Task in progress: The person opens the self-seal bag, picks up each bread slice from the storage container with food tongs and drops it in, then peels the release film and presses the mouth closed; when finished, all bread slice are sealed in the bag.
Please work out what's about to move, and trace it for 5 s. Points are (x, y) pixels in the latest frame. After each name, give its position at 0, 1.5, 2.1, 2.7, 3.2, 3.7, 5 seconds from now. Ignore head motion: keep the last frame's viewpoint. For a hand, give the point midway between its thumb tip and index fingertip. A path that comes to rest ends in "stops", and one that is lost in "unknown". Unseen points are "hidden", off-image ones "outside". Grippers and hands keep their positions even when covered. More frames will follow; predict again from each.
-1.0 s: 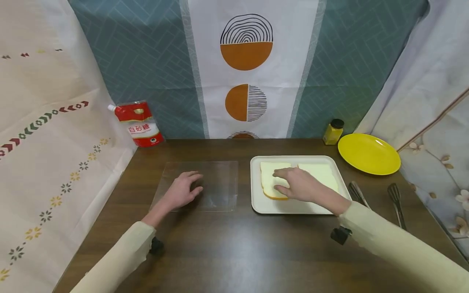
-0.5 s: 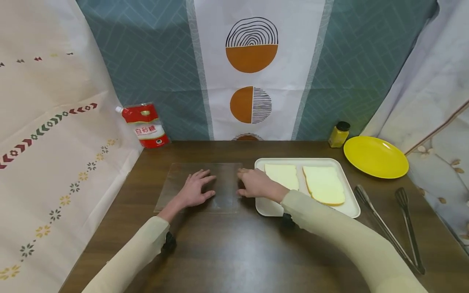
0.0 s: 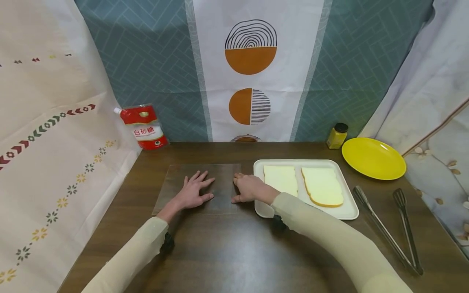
left hand: (211, 187) (206, 181) (204, 176) (205, 179) stops
right hand: (231, 191) (231, 193) (230, 193) (225, 192) (246, 186) (347, 186) (395, 227)

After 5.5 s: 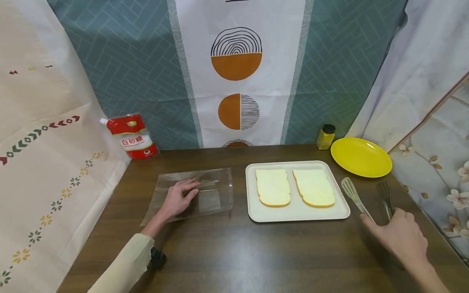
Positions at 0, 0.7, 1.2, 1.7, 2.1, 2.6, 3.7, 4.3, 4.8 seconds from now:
metal food tongs: (378, 216) (340, 221) (333, 221) (330, 217) (331, 217) (331, 217) (310, 207) (282, 202) (268, 198)
white bread slice: (314, 187) (314, 187) (314, 187) (314, 187) (314, 187) (314, 182) (270, 180) (241, 189) (229, 192)
right hand: (379, 216) (340, 222) (331, 224) (328, 222) (329, 222) (330, 223) (304, 205) (277, 201) (264, 199)

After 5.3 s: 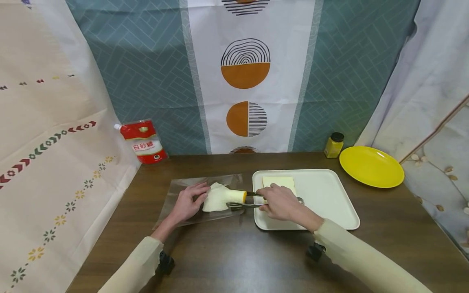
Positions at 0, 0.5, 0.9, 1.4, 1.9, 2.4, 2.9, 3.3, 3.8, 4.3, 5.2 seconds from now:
metal food tongs: (262, 201) (252, 198) (247, 196) (245, 197) (242, 196) (243, 196) (240, 197) (238, 197) (232, 195) stops
white bread slice: (223, 197) (215, 198) (212, 196) (210, 196) (207, 196) (209, 196) (207, 199) (206, 198) (200, 195) stops
right hand: (257, 202) (247, 199) (244, 197) (241, 197) (237, 196) (239, 195) (237, 197) (235, 197) (231, 196) stops

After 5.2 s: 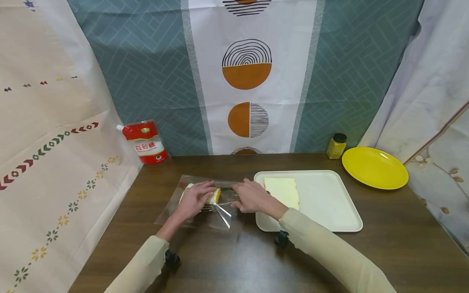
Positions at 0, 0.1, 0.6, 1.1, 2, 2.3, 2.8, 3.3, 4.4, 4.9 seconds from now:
metal food tongs: (232, 196) (232, 196) (227, 199) (229, 194) (292, 193) (310, 205) (302, 223) (293, 226) (289, 226) (289, 226)
right hand: (230, 198) (230, 199) (225, 199) (228, 195) (290, 194) (309, 207) (302, 232) (293, 233) (286, 230) (287, 230)

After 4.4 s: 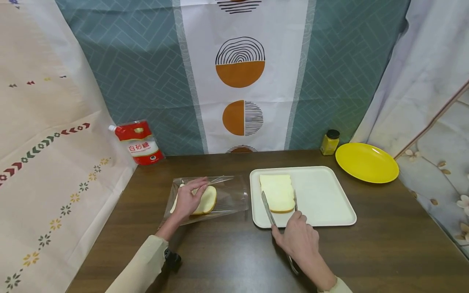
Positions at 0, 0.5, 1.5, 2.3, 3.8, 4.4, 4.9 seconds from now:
metal food tongs: (285, 222) (285, 222) (301, 220) (293, 216) (257, 199) (245, 197) (239, 196)
white bread slice: (278, 194) (276, 193) (273, 185) (253, 193) (220, 195) (210, 196) (205, 196)
right hand: (282, 226) (283, 226) (298, 220) (291, 218) (256, 201) (243, 198) (237, 197)

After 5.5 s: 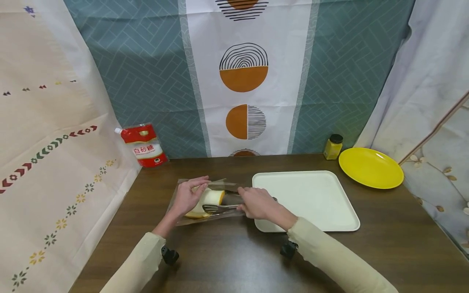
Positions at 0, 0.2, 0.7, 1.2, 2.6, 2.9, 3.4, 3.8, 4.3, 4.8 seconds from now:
metal food tongs: (237, 201) (234, 201) (230, 201) (231, 199) (227, 201) (230, 201) (238, 201) (254, 201) (295, 201) (340, 201)
right hand: (235, 201) (233, 202) (229, 202) (230, 199) (226, 205) (230, 204) (238, 204) (255, 202) (292, 203) (343, 205)

